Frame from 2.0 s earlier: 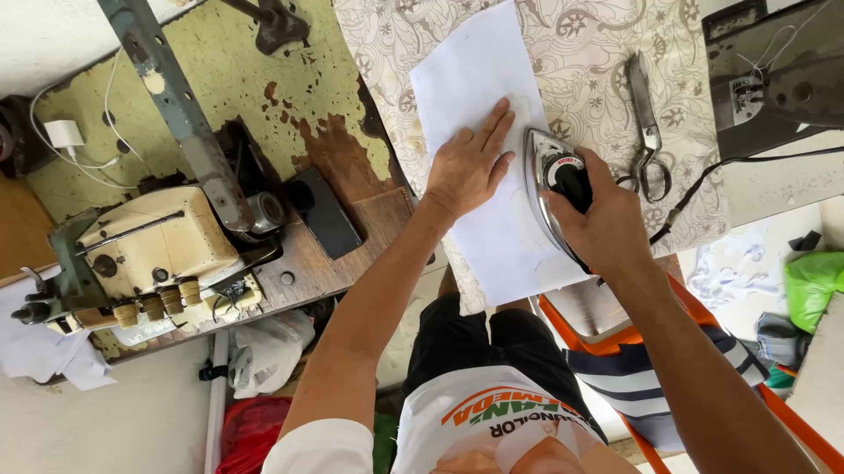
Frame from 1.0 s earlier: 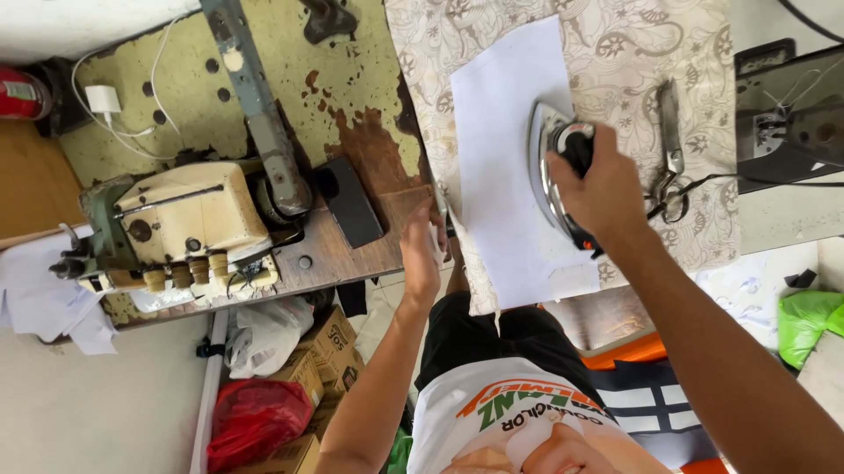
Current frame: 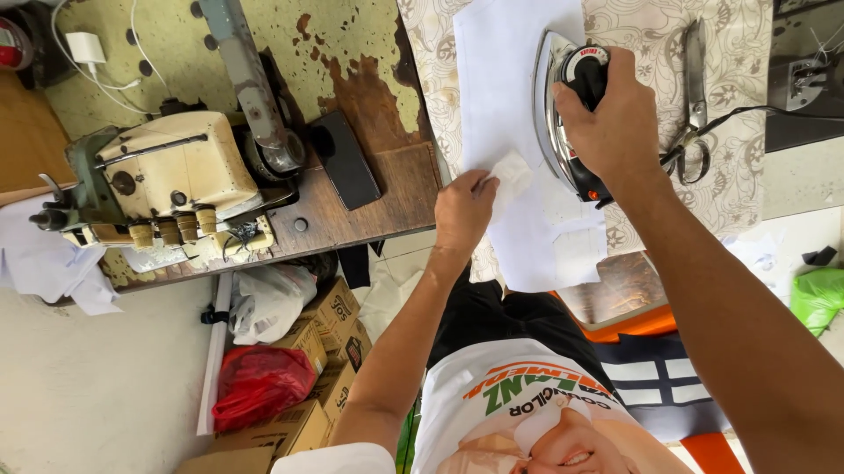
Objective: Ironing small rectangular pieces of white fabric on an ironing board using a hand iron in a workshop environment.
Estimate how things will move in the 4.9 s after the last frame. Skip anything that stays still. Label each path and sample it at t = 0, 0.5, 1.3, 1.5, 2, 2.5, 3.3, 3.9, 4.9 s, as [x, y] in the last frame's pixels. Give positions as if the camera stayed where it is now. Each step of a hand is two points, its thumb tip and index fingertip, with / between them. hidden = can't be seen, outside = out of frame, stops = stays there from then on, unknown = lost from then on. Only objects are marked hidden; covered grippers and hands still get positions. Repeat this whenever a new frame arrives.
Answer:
hand iron with black handle: [575, 113] [575, 110] [579, 154] [580, 154] [580, 151] [581, 128] [575, 101] [576, 114] [584, 126]
small white rectangular fabric patch: [509, 176] [492, 138] [500, 80] [517, 1] outside [521, 5] outside [503, 162] [508, 173]
left hand: [493, 182]/[492, 184] [476, 167]/[497, 152] [498, 80]/[497, 69] [514, 14]/outside [546, 54]/[525, 6] [502, 3]/[502, 13] outside [486, 154]/[474, 142] [512, 189]/[498, 143]
right hand: [562, 87]/[596, 70] [560, 85]/[595, 68] [568, 128]/[612, 106] [574, 130]/[614, 102] [574, 129]/[615, 98] [572, 103]/[612, 83] [565, 77]/[602, 49] [563, 92]/[603, 69] [566, 108]/[609, 90]

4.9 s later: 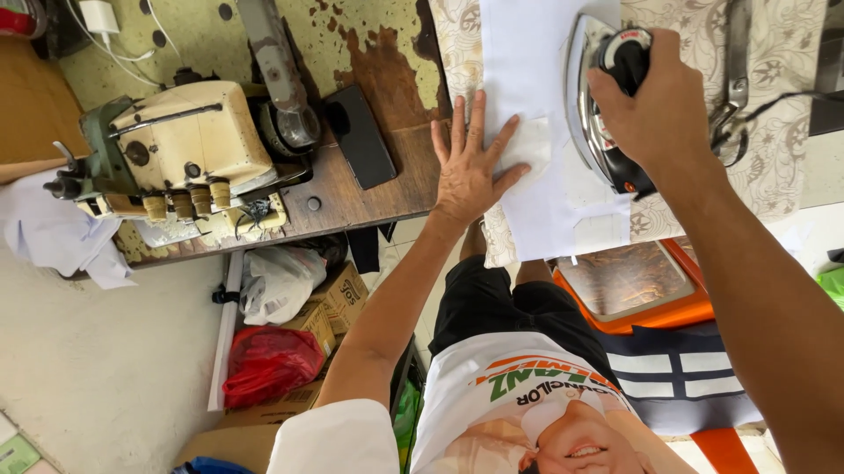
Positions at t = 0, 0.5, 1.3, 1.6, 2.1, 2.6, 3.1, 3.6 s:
hand iron with black handle: [608, 100] [611, 94] [600, 168] [622, 241] outside outside stops
long white fabric panel: [554, 100] [554, 100] [554, 100] [554, 100] [540, 121] [549, 114] [561, 89] [572, 79]
small white rectangular fabric patch: [526, 149] [524, 142] [529, 133] [529, 133] [529, 133] [529, 133] [529, 133] [539, 98]
left hand: [529, 166]/[517, 115] [523, 157]/[520, 114] [525, 153]/[511, 108] [560, 78]/[567, 47] outside outside outside [529, 85]/[522, 58]
right hand: [593, 75]/[641, 55] [597, 70]/[637, 50] [577, 156]/[625, 143] [616, 243]/[652, 218] outside outside/[823, 252] [636, 266]/[636, 265] [562, 146]/[552, 112]

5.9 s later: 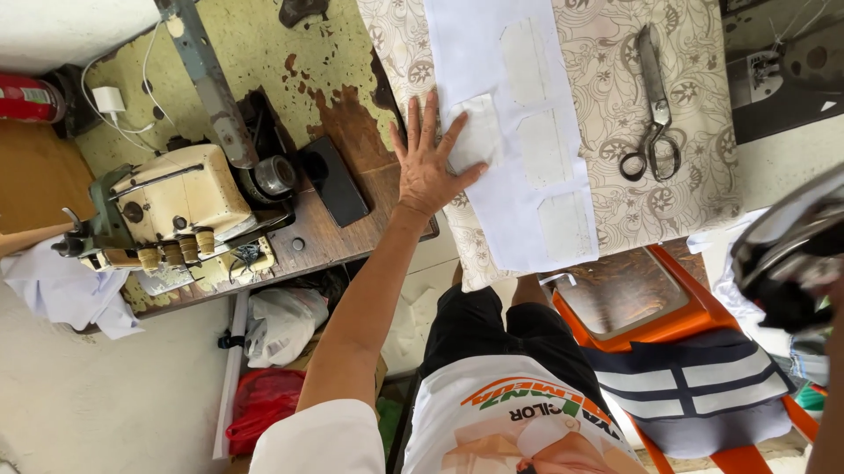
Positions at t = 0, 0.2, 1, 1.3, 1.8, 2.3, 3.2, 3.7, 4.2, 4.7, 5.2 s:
hand iron with black handle: [794, 253] [650, 232] [511, 133] [509, 134] [507, 150] [510, 155] [564, 235] [497, 116] [501, 105] [514, 182] [491, 89]
left hand: [487, 166]/[467, 113] [486, 169]/[466, 115] [437, 179]/[416, 143] [427, 180]/[414, 156] [435, 182]/[417, 157] [426, 183]/[417, 154] [449, 113]/[444, 102] [420, 201]/[419, 183] [440, 213]/[426, 178] [441, 213]/[434, 179] [440, 212]/[437, 178]
right hand: [796, 274]/outside [627, 240]/[673, 192] [457, 128]/[481, 89] [462, 135]/[472, 98] [458, 159]/[478, 125] [452, 157]/[479, 130] [534, 231]/[560, 191] [440, 103]/[475, 81] [440, 88]/[473, 67] [448, 168]/[485, 145] [429, 54]/[456, 60]

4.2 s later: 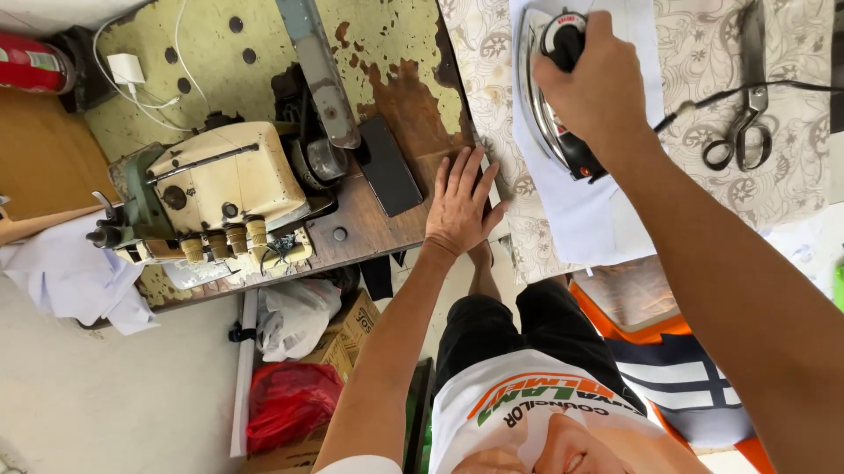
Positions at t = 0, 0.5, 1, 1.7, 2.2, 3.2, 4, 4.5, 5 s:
hand iron with black handle: [558, 87] [561, 162] [550, 64] [661, 166] [627, 81] [621, 134] [647, 117] [653, 122] [717, 256]
long white fabric panel: [588, 108] [588, 108] [588, 108] [588, 108] [588, 108] [588, 108] [588, 108] [576, 100] [607, 148]
left hand: [509, 201]/[497, 163] [509, 202]/[503, 164] [507, 201]/[506, 163] [507, 202]/[504, 162] [506, 202]/[504, 163] [506, 201]/[505, 161] [503, 194]/[499, 157] outside [599, 102]/[609, 98]
right hand: [537, 61]/[576, 38] [537, 152]/[577, 127] [532, 21]/[559, 29] [641, 149]/[681, 130] [613, 91]/[626, 44] [598, 137]/[626, 102] [615, 98]/[665, 84] [637, 113]/[667, 87] [699, 258]/[734, 233]

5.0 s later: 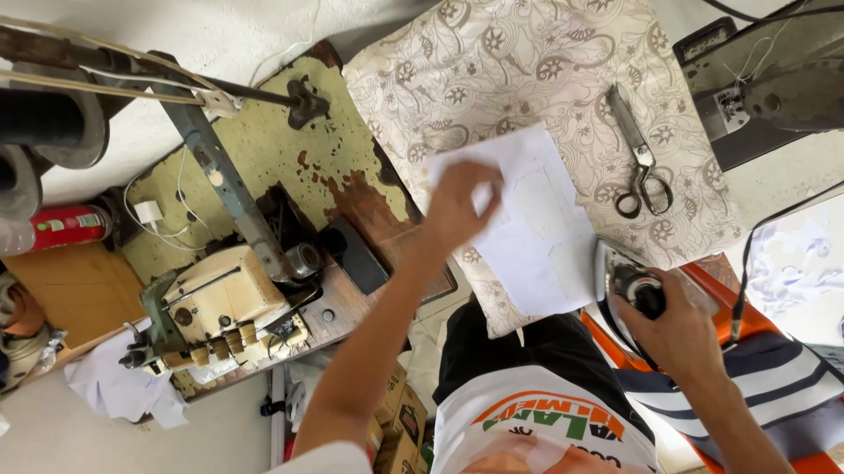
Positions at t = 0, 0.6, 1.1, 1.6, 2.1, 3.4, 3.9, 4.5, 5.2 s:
hand iron with black handle: [633, 300] [640, 310] [577, 258] [527, 150] [515, 131] [492, 199] [476, 207] [481, 220] [472, 201]
long white fabric panel: [522, 219] [523, 249] [502, 168] [510, 182] stops
left hand: [497, 191]/[500, 188] [517, 300]/[530, 297] [475, 52]/[481, 41] [461, 59]/[448, 37] [432, 101]/[409, 58] [434, 103]/[404, 74] [507, 292]/[472, 278] stops
right hand: [613, 305]/[648, 276] [626, 325]/[655, 292] [560, 269]/[589, 230] [507, 136]/[541, 112] [491, 117]/[522, 96] [475, 202]/[492, 166] [461, 223]/[460, 181] [462, 231]/[467, 194] [444, 199]/[466, 173]

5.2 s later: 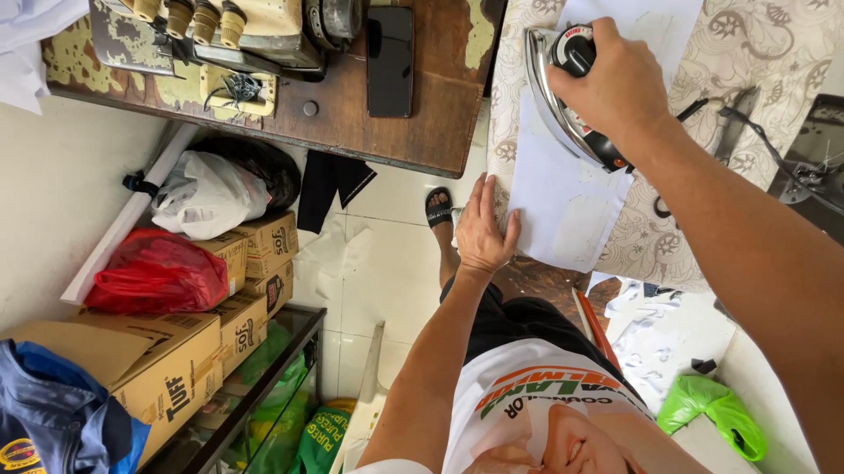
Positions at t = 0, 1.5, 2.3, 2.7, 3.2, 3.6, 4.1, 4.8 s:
hand iron with black handle: [571, 92] [575, 100] [620, 197] [596, 268] [617, 195] [583, 263] [637, 130] [628, 159]
right hand: [550, 68]/[592, 57] [560, 105]/[580, 69] [615, 177]/[651, 182] [590, 254]/[625, 256] [618, 176]/[652, 178] [576, 246]/[609, 247] [637, 97]/[666, 109] [627, 129]/[651, 139]

